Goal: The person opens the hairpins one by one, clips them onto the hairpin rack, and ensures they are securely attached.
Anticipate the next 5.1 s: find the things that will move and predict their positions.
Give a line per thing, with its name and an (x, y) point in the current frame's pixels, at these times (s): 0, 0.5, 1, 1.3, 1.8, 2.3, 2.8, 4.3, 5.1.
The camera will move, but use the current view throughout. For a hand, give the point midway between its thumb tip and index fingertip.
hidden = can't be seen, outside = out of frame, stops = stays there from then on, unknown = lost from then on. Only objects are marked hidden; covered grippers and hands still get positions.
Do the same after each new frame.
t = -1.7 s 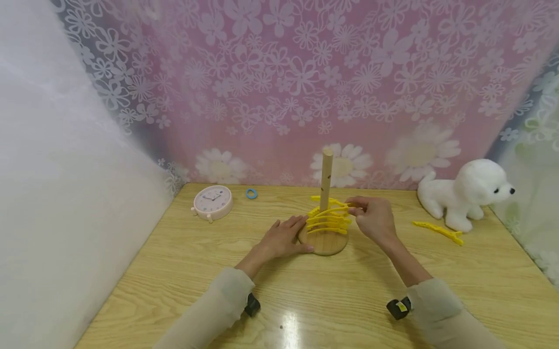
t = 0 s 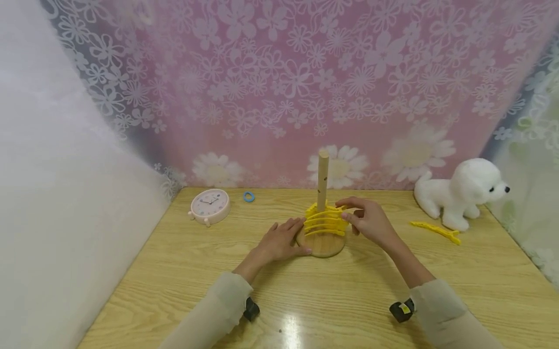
yellow hairpin clip: (437, 230) (437, 230) (437, 230) (437, 230) (437, 230) (437, 230) (437, 230) (418, 225) (402, 206)
right hand: (342, 210) (346, 211) (367, 213) (381, 217) (412, 224) (441, 232) (456, 242) (436, 230) (421, 213)

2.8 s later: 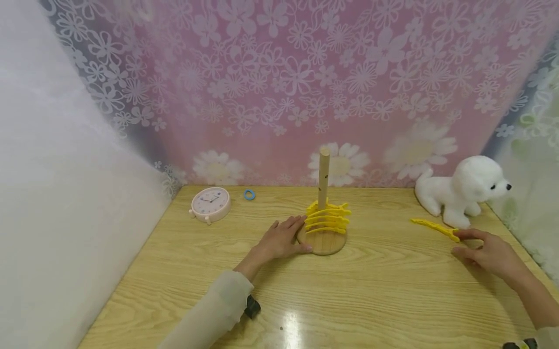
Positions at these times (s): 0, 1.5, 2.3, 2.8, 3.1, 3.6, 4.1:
yellow hairpin clip: (437, 227) (419, 223) (403, 204) (364, 198) (349, 195) (330, 197) (324, 199)
right hand: (457, 240) (437, 228) (422, 211) (383, 201) (367, 195) (350, 196) (345, 198)

